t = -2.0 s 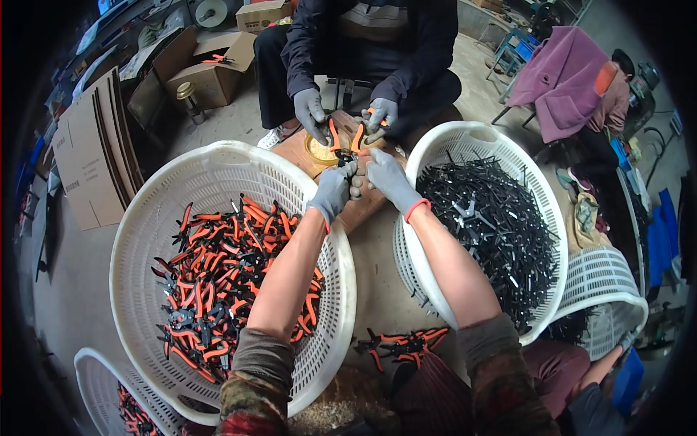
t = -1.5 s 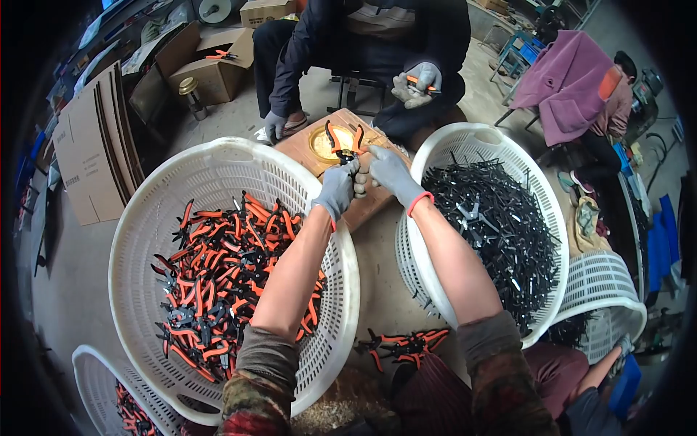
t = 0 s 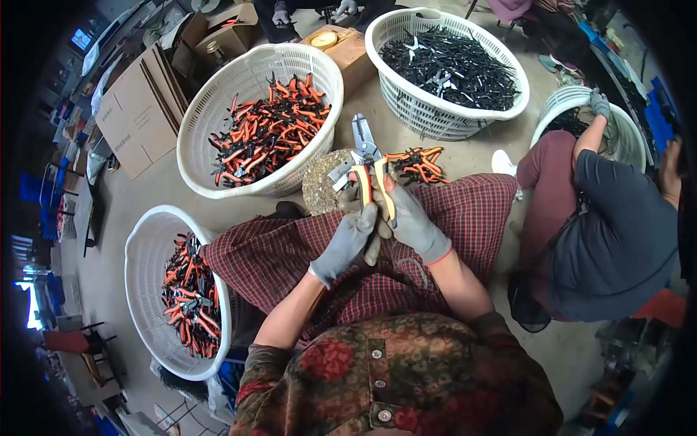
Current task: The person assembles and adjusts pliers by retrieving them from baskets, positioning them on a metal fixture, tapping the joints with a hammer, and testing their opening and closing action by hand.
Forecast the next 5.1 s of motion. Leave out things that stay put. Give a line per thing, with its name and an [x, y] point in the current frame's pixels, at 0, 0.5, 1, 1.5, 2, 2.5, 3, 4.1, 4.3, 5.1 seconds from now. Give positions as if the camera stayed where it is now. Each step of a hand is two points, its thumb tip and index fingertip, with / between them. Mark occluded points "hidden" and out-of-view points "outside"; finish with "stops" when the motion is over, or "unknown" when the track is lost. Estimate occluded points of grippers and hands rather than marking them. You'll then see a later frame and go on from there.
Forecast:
orange-handled wire stripper pliers: [369, 166] [362, 149] [367, 168] [238, 208] [151, 321] hidden hidden hidden hidden hidden
left hand: [374, 203]/[385, 231] [288, 179]/[301, 190] [291, 180]/[305, 189] [211, 196]/[232, 184] [150, 319]/[150, 320] [188, 286]/[178, 282] [184, 330]/[181, 330] [271, 134]/[267, 132] [272, 136]/[266, 133] [348, 189]/[371, 178]
right hand: [390, 173]/[354, 180] [365, 165]/[370, 170] [384, 160]/[359, 180] [325, 199]/[312, 203] [321, 239]/[318, 239] [316, 238]/[315, 238] [328, 229]/[328, 229] [318, 261]/[331, 265] [321, 269]/[330, 271] [403, 174]/[380, 198]

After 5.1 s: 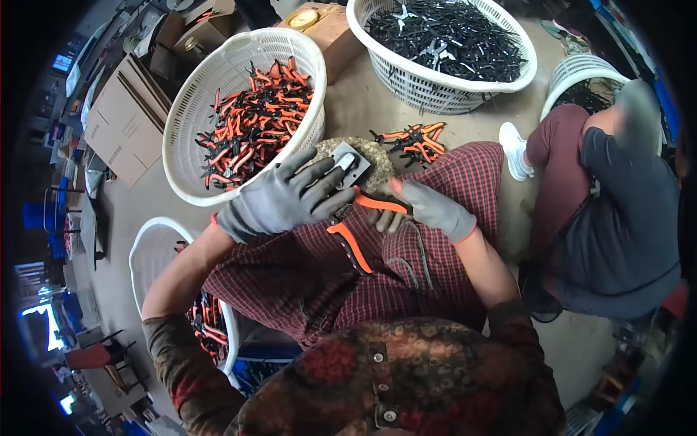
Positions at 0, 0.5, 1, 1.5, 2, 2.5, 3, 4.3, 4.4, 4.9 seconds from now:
orange-handled wire stripper pliers: [346, 215] [388, 187] [399, 193] [379, 171] [354, 165] [315, 223] hidden hidden hidden hidden
left hand: [324, 202]/[349, 187] [362, 227]/[372, 242] [393, 239]/[405, 256] [307, 204]/[323, 205] [300, 198]/[313, 199] [288, 201]/[304, 214] [171, 194]/[179, 197] [360, 160]/[361, 184] [364, 169]/[365, 190] [352, 188]/[358, 201]
right hand: [390, 177]/[366, 203] [416, 200]/[403, 221] [406, 211]/[377, 215] [381, 180]/[379, 188] [365, 162]/[358, 183] [344, 215]/[336, 221] [363, 140]/[368, 139] [384, 141]/[379, 160] [386, 140]/[378, 158] [374, 154]/[348, 151]

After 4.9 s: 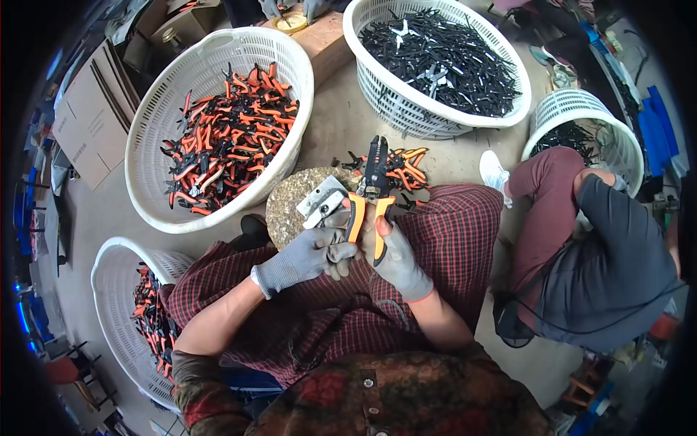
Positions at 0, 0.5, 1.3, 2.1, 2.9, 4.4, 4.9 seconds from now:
orange-handled wire stripper pliers: [374, 196] [382, 208] [381, 210] [401, 215] [393, 208] [390, 211] [392, 221]
left hand: [352, 246]/[355, 258] [359, 262]/[363, 268] [359, 265]/[363, 270] [220, 187]/[227, 190] [300, 252]/[296, 250] [280, 242]/[277, 238] [230, 235]/[232, 241]
right hand: [384, 215]/[346, 201] [389, 228]/[350, 222] [380, 229]/[353, 226] [411, 224]/[378, 215] [403, 209]/[377, 217] [399, 213]/[376, 219] [416, 217]/[376, 231]

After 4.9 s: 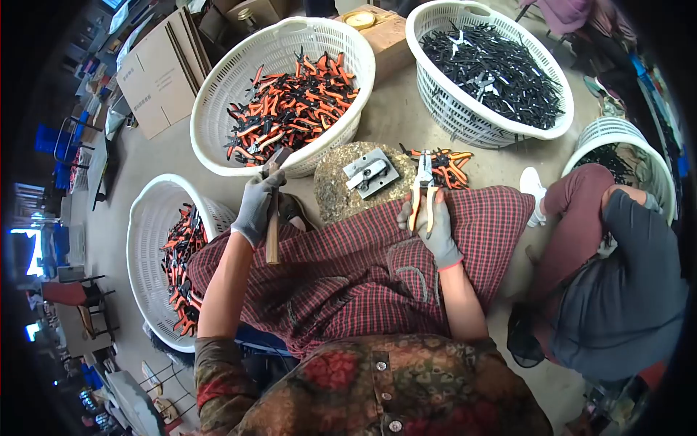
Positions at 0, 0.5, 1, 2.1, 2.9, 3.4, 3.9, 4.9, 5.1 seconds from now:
orange-handled wire stripper pliers: [424, 190] [420, 197] [389, 213] [375, 185] [383, 186] stops
wooden-handled hammer: [273, 198] [334, 179] [329, 181] [326, 167] [358, 188] [346, 176] [355, 189] [357, 183] [353, 179]
left hand: [281, 172]/[281, 179] [340, 157]/[334, 154] [377, 203]/[378, 214] [328, 182]/[337, 185] [355, 203]/[346, 202] [345, 193]/[335, 194] [350, 208]/[341, 209] [356, 204]/[346, 205] [351, 202]/[340, 204]
right hand: [445, 189]/[409, 197] [443, 199]/[403, 207] [408, 222]/[378, 228] [396, 201]/[395, 173] stops

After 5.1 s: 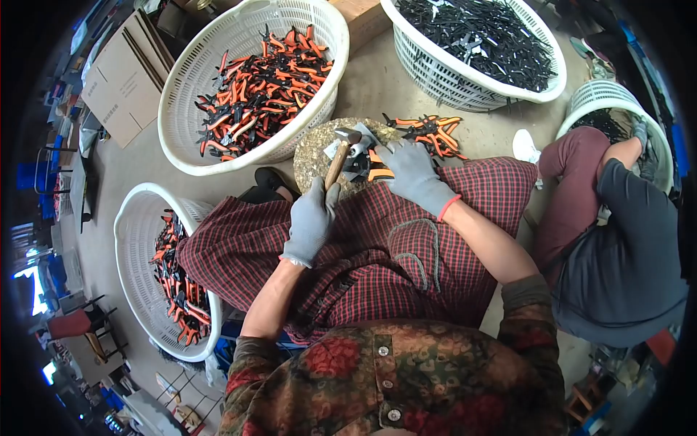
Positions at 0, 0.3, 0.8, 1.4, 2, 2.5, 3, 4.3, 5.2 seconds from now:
orange-handled wire stripper pliers: [369, 166] [369, 165] [368, 167] [364, 164] [378, 209] [349, 232] [312, 214] hidden hidden
wooden-handled hammer: [337, 165] [335, 163] [334, 167] [303, 173] stops
left hand: [338, 190]/[326, 193] [336, 185]/[324, 189] [334, 187]/[322, 191] [306, 190]/[294, 186] [339, 220]/[371, 201] [327, 236]/[344, 226] [298, 207]/[309, 206] [252, 122]/[252, 121] [347, 225]/[350, 211]
right hand: [389, 180]/[381, 151] [390, 182]/[382, 152] [390, 179]/[380, 151] [381, 181]/[378, 155] [401, 223]/[355, 242] [359, 252]/[341, 265] [334, 227]/[314, 239] [374, 138]/[374, 133] [393, 185]/[376, 153]

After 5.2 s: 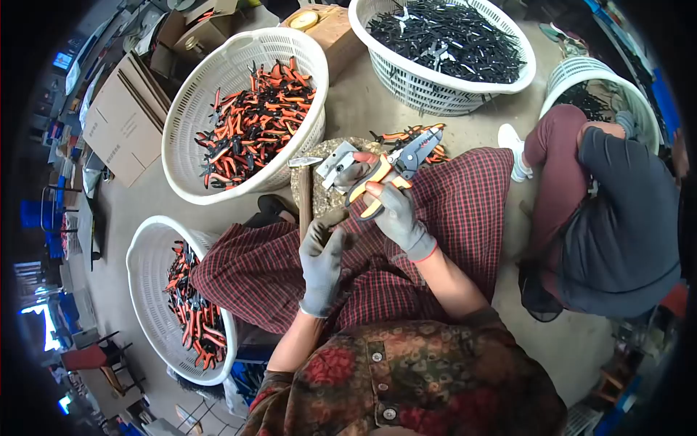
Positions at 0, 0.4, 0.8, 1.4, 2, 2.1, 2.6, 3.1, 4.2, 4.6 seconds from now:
orange-handled wire stripper pliers: [392, 171] [365, 210] [357, 213] [351, 230] [359, 160] [350, 141] [352, 174] [217, 219] hidden hidden
left hand: [339, 226]/[341, 214] [344, 205]/[353, 206] [334, 211]/[345, 213] [336, 229]/[338, 231] [285, 195]/[296, 193] [276, 192]/[288, 189] [275, 195]/[288, 191] [198, 203]/[213, 188] [243, 142]/[245, 149] [268, 91]/[267, 106]
right hand: [373, 184]/[356, 160] [350, 229]/[342, 233] [351, 236]/[341, 238] [347, 245]/[344, 261] [364, 176]/[374, 182] [355, 156]/[369, 155] [347, 186]/[352, 194] [315, 181]/[318, 176] [364, 156]/[368, 148] [364, 159]/[367, 152]

